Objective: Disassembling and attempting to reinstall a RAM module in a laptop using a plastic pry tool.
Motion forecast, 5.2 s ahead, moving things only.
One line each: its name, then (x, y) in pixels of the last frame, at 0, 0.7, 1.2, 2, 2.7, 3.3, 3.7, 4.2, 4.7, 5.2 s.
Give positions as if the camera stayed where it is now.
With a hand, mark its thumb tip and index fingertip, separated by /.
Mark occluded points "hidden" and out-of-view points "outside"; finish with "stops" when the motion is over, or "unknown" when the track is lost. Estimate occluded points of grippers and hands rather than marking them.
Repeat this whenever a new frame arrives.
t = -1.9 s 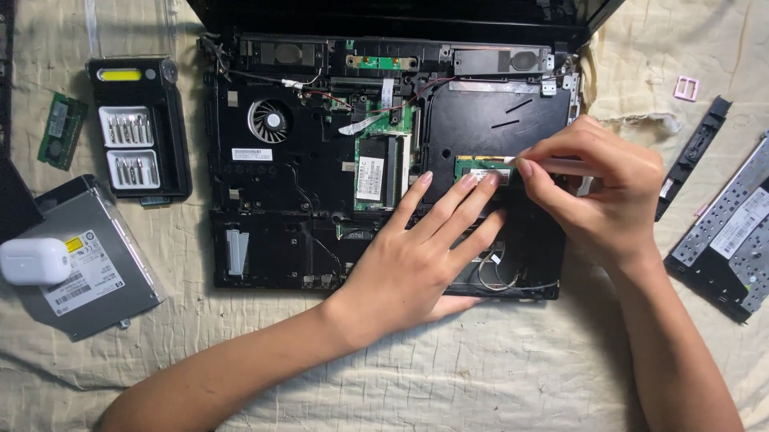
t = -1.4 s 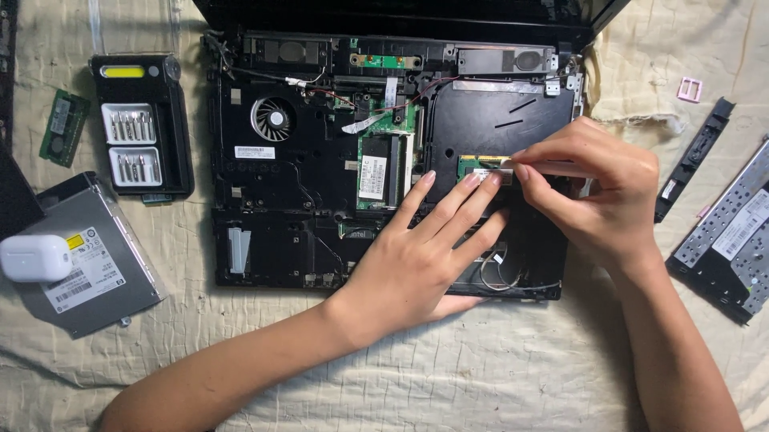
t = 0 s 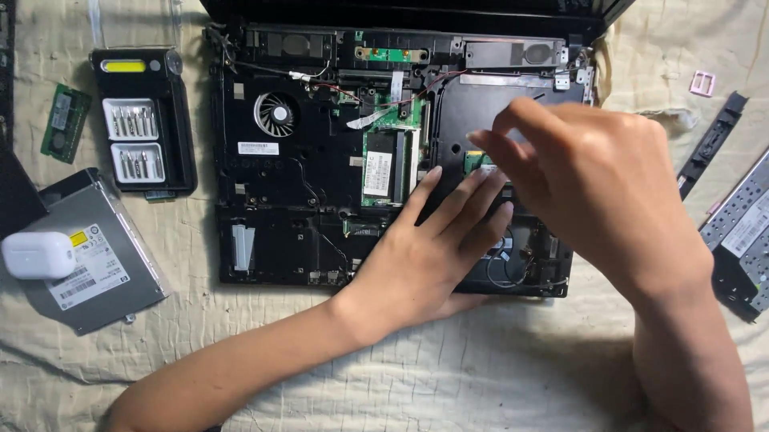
slim white screwdriver-style pry tool: (517, 137) (531, 151) (552, 164) (551, 160) (549, 162) (548, 162) (544, 165) (546, 162) (532, 167) (518, 159)
right hand: (487, 134)/(520, 148) (514, 160)/(511, 142) (526, 162)/(532, 154) (527, 160)/(539, 154) (518, 160)/(528, 155) (518, 160)/(528, 155) (515, 162)/(523, 159) (516, 161)/(525, 156) (507, 173)/(512, 164) (479, 136)/(489, 118)

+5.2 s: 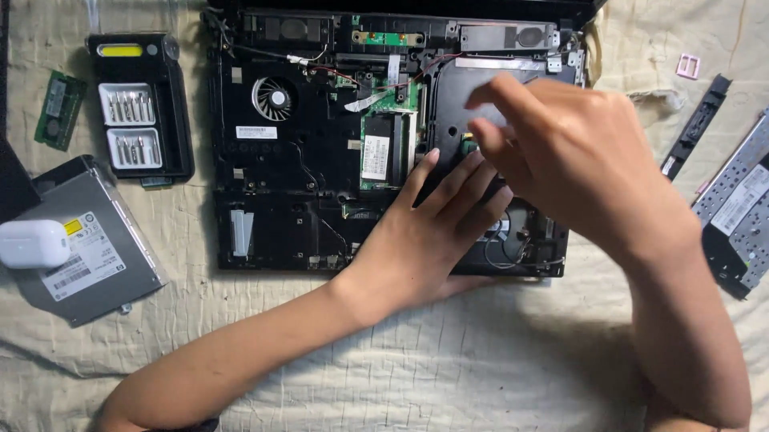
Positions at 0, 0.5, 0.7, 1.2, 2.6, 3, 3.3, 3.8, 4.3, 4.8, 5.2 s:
slim white screwdriver-style pry tool: (513, 139) (498, 129) (505, 127) (496, 128) (586, 138) (595, 132) (597, 135) (641, 151) (639, 139) (669, 157) hidden
left hand: (493, 280)/(504, 184) (487, 281)/(505, 189) (489, 282)/(504, 187) (488, 281)/(506, 188) (488, 282)/(511, 189) (505, 289)/(514, 185) (489, 217)/(486, 129) (484, 296)/(501, 224) (485, 431)/(528, 366) (460, 379)/(470, 377) (492, 403)/(510, 379)
right hand: (474, 115)/(483, 98) (493, 134)/(473, 97) (494, 129)/(472, 104) (488, 140)/(478, 108) (568, 143)/(559, 105) (576, 142)/(572, 64) (575, 146)/(576, 69) (616, 159)/(615, 101) (621, 135)/(614, 83) (624, 159)/(665, 62) outside

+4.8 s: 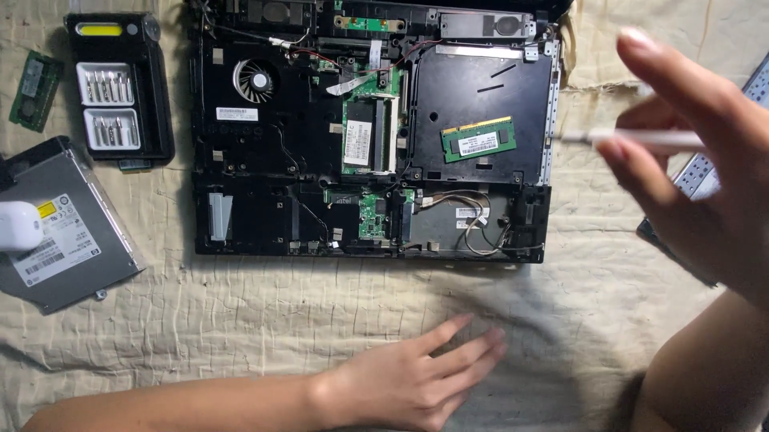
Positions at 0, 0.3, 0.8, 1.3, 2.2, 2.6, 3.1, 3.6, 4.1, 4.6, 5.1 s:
green RAM module with white label: (478, 139) (478, 139) (478, 139) (478, 139) (478, 139) (478, 139) (485, 141) (377, 144) (364, 346) (371, 333) (371, 333)
slim white screwdriver-style pry tool: (643, 139) hidden hidden hidden (649, 219) (658, 224) (667, 193) (577, 190) (644, 160) (647, 154) (639, 161)
left hand: (449, 372)/(458, 369) (480, 393)/(497, 368) (472, 373)/(500, 372) (466, 350)/(490, 345) (487, 361)/(524, 347) (469, 199)/(492, 128) (462, 148)/(514, 77) (377, 171)/(401, 82) (362, 347)/(388, 309) (440, 429)/(505, 402) (470, 427)/(522, 426)
right hand: (602, 144)/(635, 46) (568, 425)/outside unknown

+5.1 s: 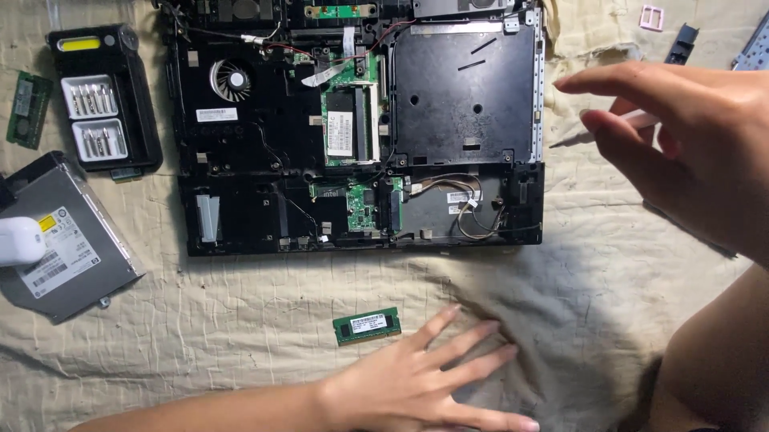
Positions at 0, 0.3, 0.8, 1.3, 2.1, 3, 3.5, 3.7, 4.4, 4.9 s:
green RAM module with white label: (367, 325) (369, 326) (373, 327) (375, 314) hidden (385, 305) (386, 303) (386, 304) (386, 305) (384, 310)
slim white screwdriver-style pry tool: (613, 127) (583, 129) (545, 146) (479, 149) stops
left hand: (471, 416)/(520, 411) (451, 412)/(496, 366) (334, 307)/(372, 283) (347, 318)/(407, 285) (357, 318)/(423, 274) (373, 309)/(430, 271) (379, 308)/(433, 268) (379, 307)/(433, 270) stops
right hand: (591, 117)/(570, 78) (564, 120)/(542, 87) (531, 136)/(516, 113) (484, 140)/(475, 117) (485, 143)/(473, 121) (488, 145)/(474, 123) (485, 145)/(474, 119) stops

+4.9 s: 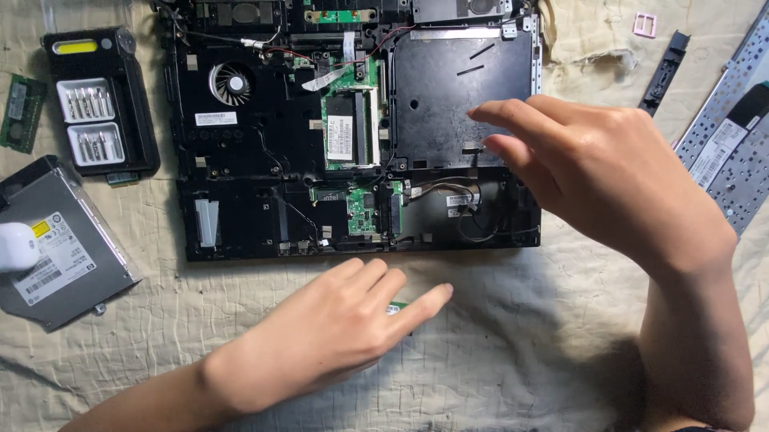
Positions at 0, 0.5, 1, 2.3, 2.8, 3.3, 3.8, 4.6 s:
green RAM module with white label: (389, 311) (376, 307) (383, 304) (272, 133) stops
slim white screwdriver-style pry tool: (483, 150) (520, 114) (496, 107) (409, 101) (406, 98) (404, 96) (401, 97) (397, 98)
left hand: (386, 309)/(442, 275) (371, 311)/(426, 267) (392, 306)/(437, 283) (283, 142)/(274, 100) (282, 142)/(274, 97) stops
right hand: (491, 142)/(483, 117) (522, 112)/(504, 80) (516, 101)/(483, 57) (419, 101)/(428, 102) (412, 100)/(432, 104) (412, 102)/(418, 92) (427, 105)/(385, 60) (413, 98)/(413, 88)

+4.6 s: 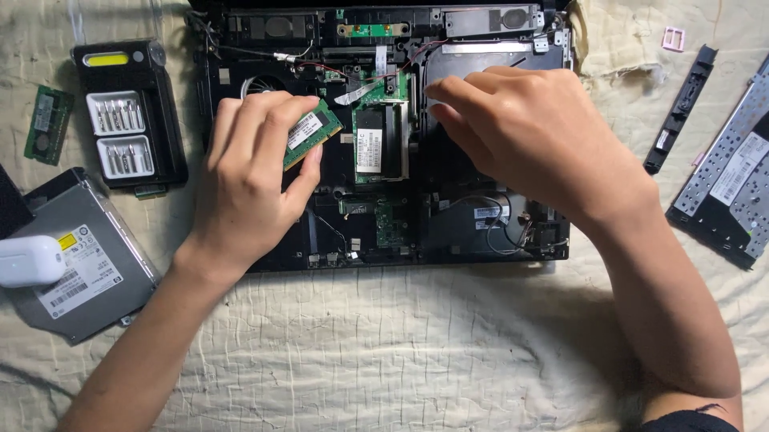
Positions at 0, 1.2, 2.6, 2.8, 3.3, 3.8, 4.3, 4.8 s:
right hand: (449, 105)/(450, 95) (448, 106)/(441, 88) (532, 112)/(527, 87) (524, 110)/(533, 102) (526, 109)/(533, 97) (524, 109)/(533, 101) (523, 108)/(537, 102) (524, 115)/(513, 85)

